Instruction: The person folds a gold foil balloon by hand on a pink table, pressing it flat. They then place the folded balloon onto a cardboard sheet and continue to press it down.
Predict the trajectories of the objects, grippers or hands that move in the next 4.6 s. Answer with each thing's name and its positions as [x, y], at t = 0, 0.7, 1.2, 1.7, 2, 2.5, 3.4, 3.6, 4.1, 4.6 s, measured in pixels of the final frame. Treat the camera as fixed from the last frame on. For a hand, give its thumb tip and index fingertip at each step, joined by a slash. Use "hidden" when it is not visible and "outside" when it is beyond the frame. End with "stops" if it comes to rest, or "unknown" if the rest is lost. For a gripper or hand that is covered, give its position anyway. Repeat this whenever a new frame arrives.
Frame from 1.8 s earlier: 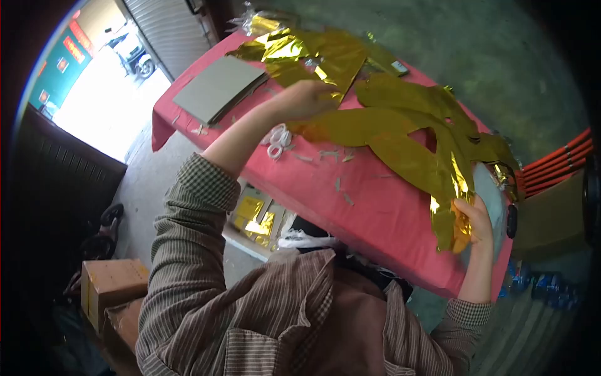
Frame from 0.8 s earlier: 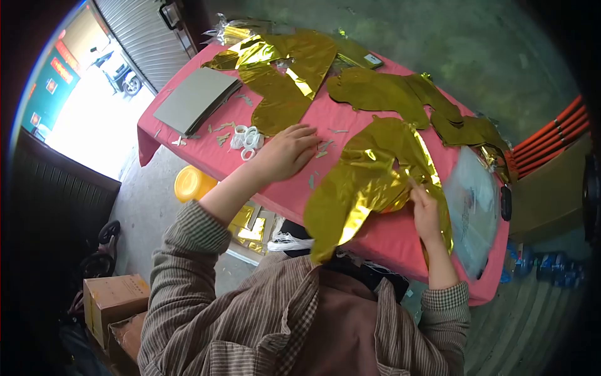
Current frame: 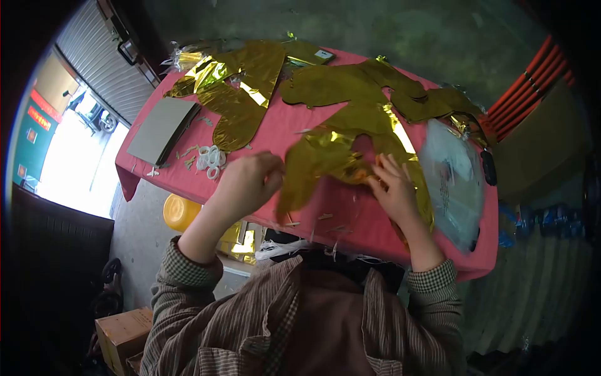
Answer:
gold foil letter A balloon: [352, 141] [327, 151] [332, 146] stops
gold foil letter T balloon: [336, 85] [336, 85] [336, 85] [346, 81] [343, 73] [347, 74] [348, 66] [351, 78] [435, 67] [437, 78]
left hand: [285, 184]/[292, 181] [292, 125]/[294, 117] [307, 102]/[309, 97] [302, 94]/[299, 95] [312, 75]/[306, 77] [327, 71]/[322, 67] [325, 67]/[328, 62] [335, 104]/[336, 89] [338, 98]/[339, 81] [332, 88]/[336, 72]
right hand: [376, 177]/[379, 161] [357, 193]/[362, 162] [348, 178]/[351, 150] unknown

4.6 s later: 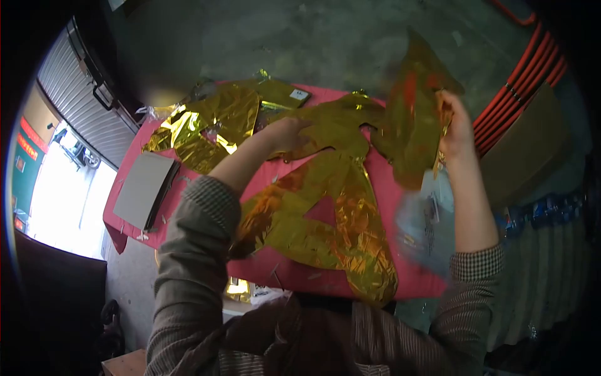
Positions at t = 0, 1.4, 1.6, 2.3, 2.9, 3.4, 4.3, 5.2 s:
gold foil letter T balloon: [418, 113] [315, 232] [325, 223] [326, 220] [322, 202] [320, 204] [315, 204] [315, 204]
left hand: [310, 141]/[313, 120] [255, 232]/[255, 217] [288, 200]/[283, 182] [318, 174]/[301, 171] [296, 163]/[298, 147] [282, 252]/[283, 227] [266, 248]/[268, 224] [279, 227]/[283, 203]
right hand: [444, 94]/[436, 91] [325, 251]/[321, 224] [325, 255]/[324, 227] [325, 266]/[328, 234] [320, 245]/[325, 214] [320, 248]/[325, 215] unknown

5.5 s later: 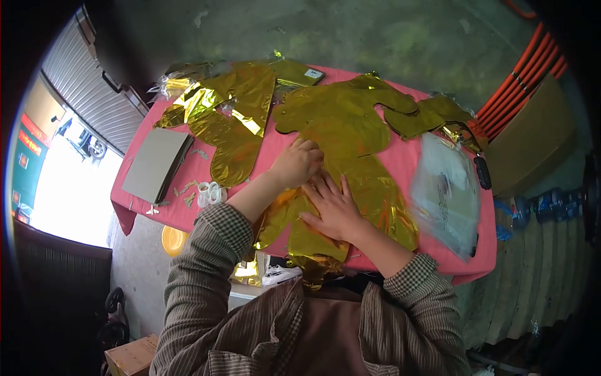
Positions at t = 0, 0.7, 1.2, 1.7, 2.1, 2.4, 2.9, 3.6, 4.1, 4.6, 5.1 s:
gold foil letter Y balloon: [423, 116] [423, 116] [428, 111] [414, 115] [421, 115] [417, 113] [421, 117] [553, 96] [445, 65] [333, 223] [331, 209]
right hand: [303, 215]/[305, 180] [396, 144]/[398, 135] [396, 131]/[399, 132] [408, 119]/[407, 116] [398, 134]/[400, 133] [401, 126]/[408, 127] [412, 124]/[414, 120] unknown

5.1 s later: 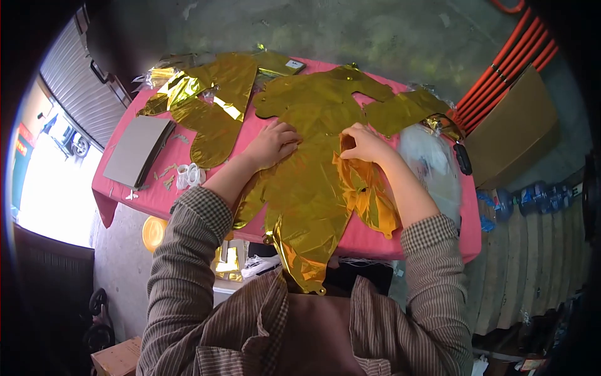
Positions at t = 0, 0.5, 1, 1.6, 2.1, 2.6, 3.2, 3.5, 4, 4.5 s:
gold foil letter Y balloon: [310, 193] [315, 191] [401, 221] [308, 172] [305, 175] [289, 166] stops
left hand: [294, 147]/[299, 139] [294, 147]/[298, 139] [294, 147]/[298, 139] [286, 150]/[293, 139] [291, 148]/[295, 138] [270, 212]/[272, 200] [272, 237]/[276, 223] [270, 235]/[274, 223] [267, 236]/[272, 224] [262, 236]/[267, 225]
right hand: [344, 153]/[346, 133] [362, 142]/[362, 137] [485, 178]/[489, 179] [315, 114]/[314, 105] [299, 148]/[304, 123] [297, 148]/[304, 122] [294, 146]/[304, 121] unknown

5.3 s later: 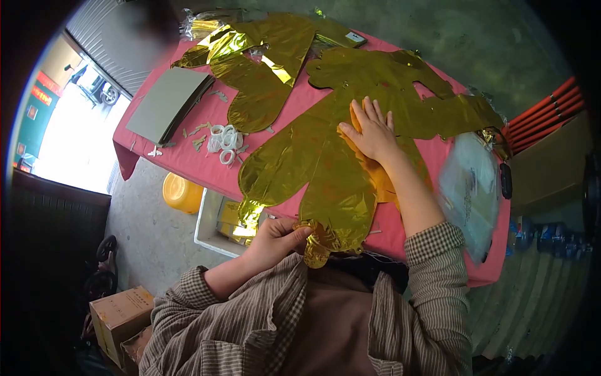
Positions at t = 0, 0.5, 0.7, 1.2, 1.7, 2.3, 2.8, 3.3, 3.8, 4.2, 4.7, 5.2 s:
gold foil letter A balloon: [383, 186] [383, 186] [383, 186] [383, 186] [383, 186] [383, 186] [383, 186] [415, 194] [417, 190] [422, 178] [365, 163] [380, 164]
gold foil letter Y balloon: [333, 146] [333, 146] [333, 146] [345, 152] [340, 151] [350, 152] [352, 160] [361, 166] [361, 166] [359, 164] [342, 175] [342, 174]
left hand: [309, 229]/[309, 242] [294, 241]/[291, 247] [298, 227]/[293, 225] [353, 114]/[359, 106] [353, 112]/[355, 103] [355, 123]/[358, 108] [373, 128]/[380, 120] [379, 138]/[385, 125] [380, 139]/[388, 125] [379, 138]/[388, 122] [355, 132]/[375, 118] [372, 135]/[383, 121]

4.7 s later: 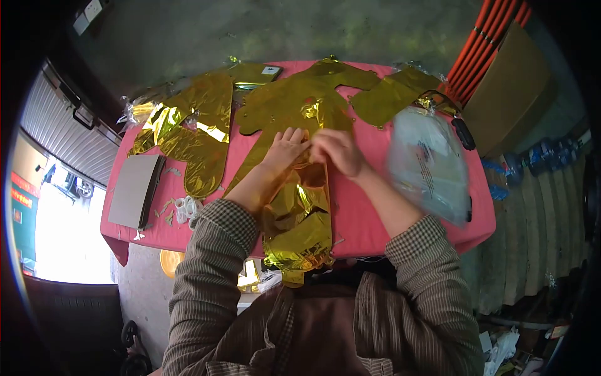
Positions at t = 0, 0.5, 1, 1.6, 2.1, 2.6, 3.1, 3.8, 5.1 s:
gold foil letter A balloon: [300, 188] [313, 183] [309, 187] [326, 175] [312, 196] [300, 197] [290, 197] [292, 197] [297, 196]
gold foil letter T balloon: [310, 113] [321, 107] [311, 110] [309, 114] [304, 104] [312, 115] [314, 120] [317, 120] [321, 100]
gold foil letter Y balloon: [296, 202] [297, 201] [286, 201] [297, 198] [284, 205] [295, 223] [297, 227] [296, 227] [300, 230]
left hand: [296, 159]/[309, 139] [310, 156]/[316, 138] [306, 154]/[317, 135] [315, 156]/[317, 135] [301, 152]/[305, 136] [298, 155]/[306, 140] [301, 155]/[315, 131] [289, 141]/[310, 128] [322, 112]/[315, 103]
right hand: [310, 144]/[310, 152] [312, 116]/[316, 99] [337, 123]/[342, 104] [327, 124]/[334, 112] [290, 126]/[285, 104] [294, 159]/[301, 128] [299, 174]/[309, 139] [297, 183]/[312, 145] [297, 186]/[311, 152]

